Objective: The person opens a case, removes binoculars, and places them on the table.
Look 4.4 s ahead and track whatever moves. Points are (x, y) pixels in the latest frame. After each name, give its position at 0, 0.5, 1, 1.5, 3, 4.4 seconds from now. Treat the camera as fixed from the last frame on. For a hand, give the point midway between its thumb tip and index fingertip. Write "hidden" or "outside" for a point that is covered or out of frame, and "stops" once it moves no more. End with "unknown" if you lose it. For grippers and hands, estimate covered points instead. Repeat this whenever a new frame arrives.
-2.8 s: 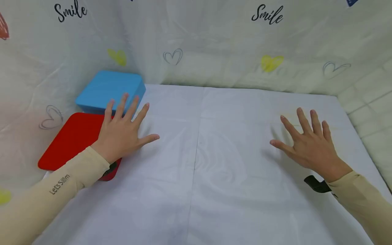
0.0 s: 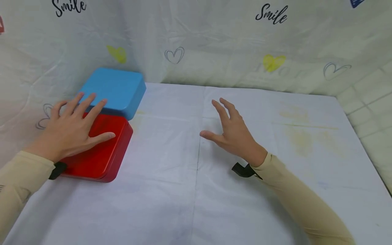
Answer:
red tin case: (93, 151) (93, 151) (93, 151) (93, 151) (88, 148) (104, 148)
red square lid: (88, 144) (88, 144) (88, 144) (88, 144) (84, 141) (102, 142)
left hand: (112, 117) (100, 118) (93, 119) (87, 123) (80, 129) (93, 142)
right hand: (212, 118) (192, 122) (173, 127) (154, 135) (116, 150) (130, 150)

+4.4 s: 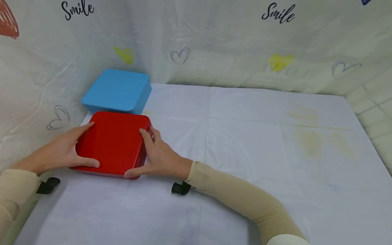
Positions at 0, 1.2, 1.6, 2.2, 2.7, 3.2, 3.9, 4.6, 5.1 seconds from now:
red tin case: (112, 149) (128, 149) (132, 149) (140, 149) (146, 150) (152, 150) (156, 148) (161, 148) (161, 148)
red square lid: (110, 143) (127, 142) (131, 142) (139, 142) (145, 143) (151, 142) (156, 141) (161, 140) (161, 140)
left hand: (101, 142) (115, 142) (119, 143) (125, 144) (130, 144) (136, 143) (139, 134) (142, 135) (143, 135)
right hand: (137, 150) (153, 148) (158, 149) (165, 149) (173, 145) (179, 142) (184, 141) (190, 140) (190, 140)

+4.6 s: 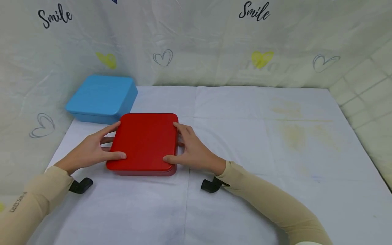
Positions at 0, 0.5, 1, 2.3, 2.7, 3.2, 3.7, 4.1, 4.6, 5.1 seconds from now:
red tin case: (145, 149) (145, 149) (146, 149) (150, 150) (155, 150) (161, 149) (170, 148) (180, 149) (193, 150) (207, 150)
red square lid: (145, 142) (144, 142) (145, 142) (149, 142) (154, 142) (162, 141) (170, 141) (180, 141) (193, 142) (207, 143)
left hand: (126, 137) (127, 137) (128, 137) (133, 138) (137, 137) (145, 137) (153, 137) (161, 137) (172, 139) (184, 140)
right hand: (173, 140) (173, 140) (174, 141) (177, 142) (183, 141) (190, 140) (199, 139) (209, 140) (223, 141) (237, 142)

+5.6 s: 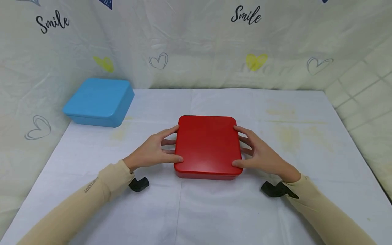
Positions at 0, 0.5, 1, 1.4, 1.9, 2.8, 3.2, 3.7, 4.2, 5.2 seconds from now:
red tin case: (208, 152) (220, 152) (230, 154) (240, 156) (252, 158) (266, 161) stops
red square lid: (208, 144) (220, 146) (231, 147) (241, 149) (253, 152) (267, 155) stops
left hand: (186, 141) (199, 141) (209, 143) (219, 144) (231, 147) (241, 149) (236, 143) (237, 145) (237, 147) (237, 149)
right hand: (239, 144) (251, 145) (262, 147) (273, 148) (287, 149) (300, 149) (298, 136) (294, 136) (295, 139) (296, 141)

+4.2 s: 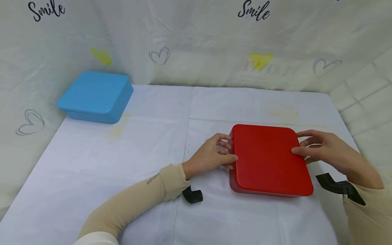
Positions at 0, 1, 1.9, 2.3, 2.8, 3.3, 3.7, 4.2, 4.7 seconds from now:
left hand: (240, 149) (240, 151) (239, 149) (237, 146) (236, 142) stops

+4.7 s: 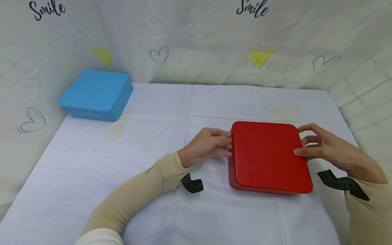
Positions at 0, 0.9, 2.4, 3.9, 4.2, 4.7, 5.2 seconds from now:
red square lid: (269, 156) (270, 157) (270, 151) (265, 125) (266, 119) (265, 110) (266, 102)
left hand: (237, 139) (238, 142) (237, 137) (235, 112) (236, 106) (237, 98) (238, 91)
right hand: (301, 142) (302, 142) (305, 134) (300, 111) (301, 106) (299, 97) (299, 91)

